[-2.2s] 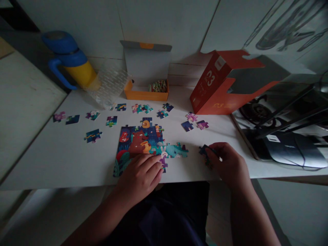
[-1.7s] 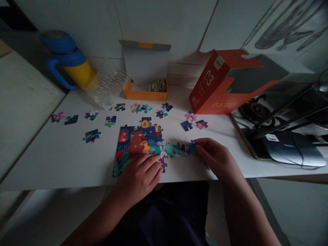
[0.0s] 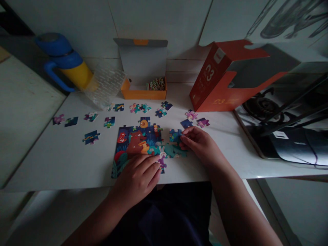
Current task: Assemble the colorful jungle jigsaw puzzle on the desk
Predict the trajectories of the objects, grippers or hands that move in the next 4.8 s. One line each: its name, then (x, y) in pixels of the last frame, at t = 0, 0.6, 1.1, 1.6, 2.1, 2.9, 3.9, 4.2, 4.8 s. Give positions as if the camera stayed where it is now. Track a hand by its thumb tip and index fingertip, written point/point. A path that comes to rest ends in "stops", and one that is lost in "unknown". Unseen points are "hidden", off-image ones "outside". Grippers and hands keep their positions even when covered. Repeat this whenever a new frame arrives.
dark blue and teal puzzle piece: (175, 136) (196, 138) (172, 167) (170, 164) (198, 149) (208, 140) stops
left hand: (157, 171)/(162, 167) (157, 172)/(161, 168) (157, 175)/(159, 172) (158, 175)/(159, 173) (157, 174)/(160, 172) (159, 175)/(159, 173) (159, 176)/(158, 174) (140, 156)/(142, 153) (112, 129)/(107, 121)
right hand: (180, 137)/(184, 135) (203, 141)/(205, 139) (180, 168)/(182, 168) (177, 167)/(178, 166) (205, 152)/(206, 151) (214, 145)/(217, 144) (214, 147)/(216, 145) (214, 145)/(215, 144) (215, 142)/(215, 142)

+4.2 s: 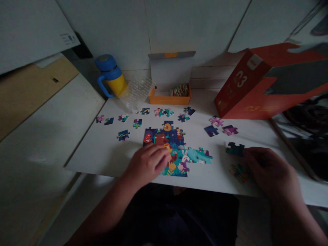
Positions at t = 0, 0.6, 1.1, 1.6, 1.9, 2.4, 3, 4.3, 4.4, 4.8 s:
teal puzzle piece with yellow leaves: (239, 173) (239, 173) (239, 173) (239, 173) (239, 171) (218, 175) (191, 166) (220, 173) stops
green and purple puzzle piece: (137, 124) (137, 124) (147, 127) (174, 148) (176, 149) (177, 151) (183, 157) (215, 156) stops
left hand: (165, 156)/(168, 153) (141, 129)/(135, 122) (147, 130)/(143, 128) (174, 154)/(173, 148) (175, 154)/(174, 150) (174, 155)/(176, 150) (182, 170)/(185, 157) (182, 161)/(181, 163) stops
right hand: (244, 155)/(246, 154) (246, 152)/(245, 151) (245, 152)/(244, 152) (246, 154)/(247, 154) (238, 178)/(246, 169) (225, 182)/(217, 171) (199, 164)/(197, 160) (213, 173)/(221, 163) (212, 177)/(218, 166) (218, 180)/(223, 169)

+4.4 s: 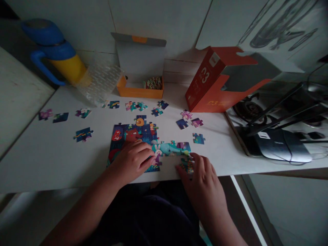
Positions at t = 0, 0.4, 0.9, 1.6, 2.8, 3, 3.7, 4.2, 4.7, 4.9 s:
right hand: (181, 168)/(186, 157) (186, 170)/(191, 159) (183, 164)/(183, 153) (182, 166)/(187, 157) (187, 167)/(195, 163) (187, 166)/(195, 162) (182, 169)/(183, 160) (181, 170)/(181, 160) stops

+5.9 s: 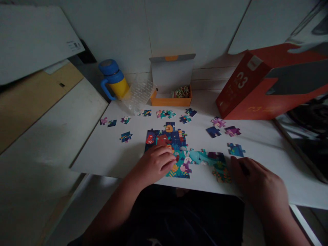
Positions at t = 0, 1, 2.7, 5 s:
dark blue and teal puzzle piece: (236, 150) (236, 150) (237, 149) (233, 157)
pink and purple puzzle piece: (104, 122) (102, 122) (102, 131) (118, 132)
left hand: (174, 161)/(175, 162) (103, 126)/(103, 120) (114, 131)/(104, 130) (125, 135)/(116, 129)
right hand: (231, 162)/(237, 169) (230, 164)/(237, 171) (229, 148)/(245, 148) (243, 156)/(244, 157)

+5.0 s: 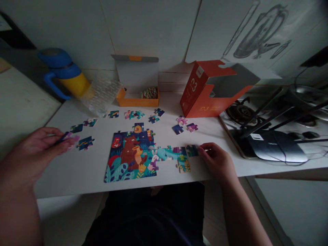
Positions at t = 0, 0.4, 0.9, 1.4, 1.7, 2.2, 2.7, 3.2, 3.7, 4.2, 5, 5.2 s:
dark blue and teal puzzle piece: (192, 150) (192, 152) (197, 156) (187, 162) (164, 170) (162, 168) (171, 164) (197, 142) (189, 145) (187, 147) stops
pink and purple puzzle piece: (70, 139) (132, 155) (135, 158) (136, 159) (136, 158) (136, 158) (136, 158) (135, 157) (136, 140) stops
left hand: (82, 142)/(69, 137) (131, 156)/(126, 156) (135, 158)/(133, 158) (135, 157)/(133, 158) (135, 156)/(133, 158) (135, 156)/(133, 157) (135, 155)/(133, 157) (135, 156)/(134, 157) (133, 154)/(135, 141) (134, 153)/(136, 147) (101, 118)/(103, 114) (103, 118)/(105, 113)
right hand: (198, 148)/(200, 149) (194, 156)/(194, 146) (197, 161)/(204, 154) (191, 159)/(192, 155) (170, 168)/(168, 163) (166, 167)/(166, 162) (175, 161)/(175, 157) (199, 136)/(199, 137) (192, 140)/(193, 139) (190, 142)/(191, 140) stops

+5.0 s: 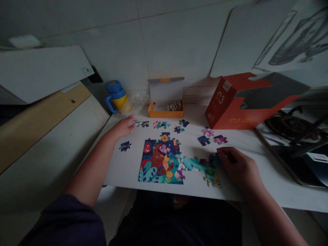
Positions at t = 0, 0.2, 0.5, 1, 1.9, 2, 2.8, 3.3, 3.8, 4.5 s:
light teal multicolored puzzle piece: (136, 124) (137, 124) (136, 124) (135, 126) (199, 176) (199, 176) (204, 182) hidden hidden hidden
left hand: (137, 126)/(138, 123) (138, 126)/(139, 123) (139, 127)/(137, 125) (140, 128)/(134, 125) (199, 177)/(205, 170) (198, 176)/(205, 170) (204, 189)/(206, 180) (203, 186)/(204, 183) (203, 185)/(207, 182) (198, 187)/(199, 177)

